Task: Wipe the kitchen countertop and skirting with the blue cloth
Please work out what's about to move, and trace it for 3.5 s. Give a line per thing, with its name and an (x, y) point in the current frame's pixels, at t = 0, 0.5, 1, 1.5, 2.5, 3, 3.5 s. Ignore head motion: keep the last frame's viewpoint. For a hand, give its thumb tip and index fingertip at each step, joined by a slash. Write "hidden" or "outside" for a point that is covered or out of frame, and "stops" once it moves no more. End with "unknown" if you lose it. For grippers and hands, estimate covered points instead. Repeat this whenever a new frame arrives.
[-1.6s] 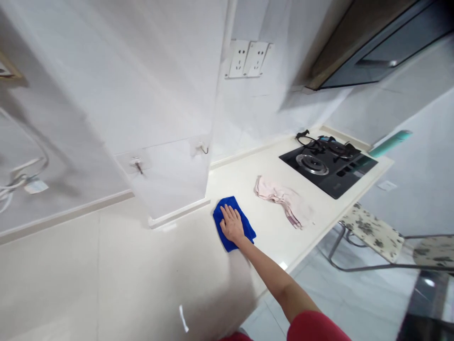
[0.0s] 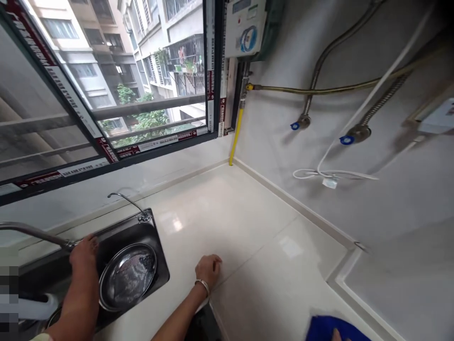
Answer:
blue cloth: hidden (241, 267) (240, 258) (185, 223) (199, 250) (176, 212) (162, 196)
left hand: (215, 262)/(220, 261) (237, 265)/(239, 253) (240, 267)/(243, 247) (187, 227)/(183, 216) (202, 256)/(195, 242) (184, 215)/(173, 207) (170, 195)/(155, 194)

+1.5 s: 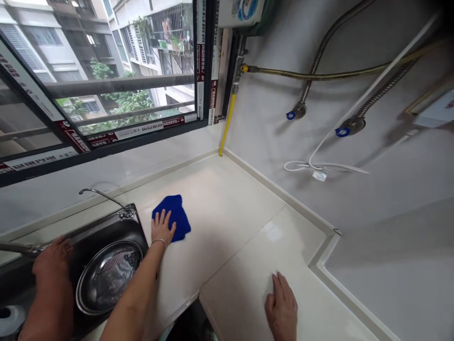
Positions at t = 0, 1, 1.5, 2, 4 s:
blue cloth: (171, 219) (187, 246) (161, 207) (145, 190) (272, 207)
left hand: (173, 223)/(169, 212) (190, 253)/(183, 238) (170, 210)/(157, 202) (154, 189)/(137, 188) (275, 213)/(278, 200)

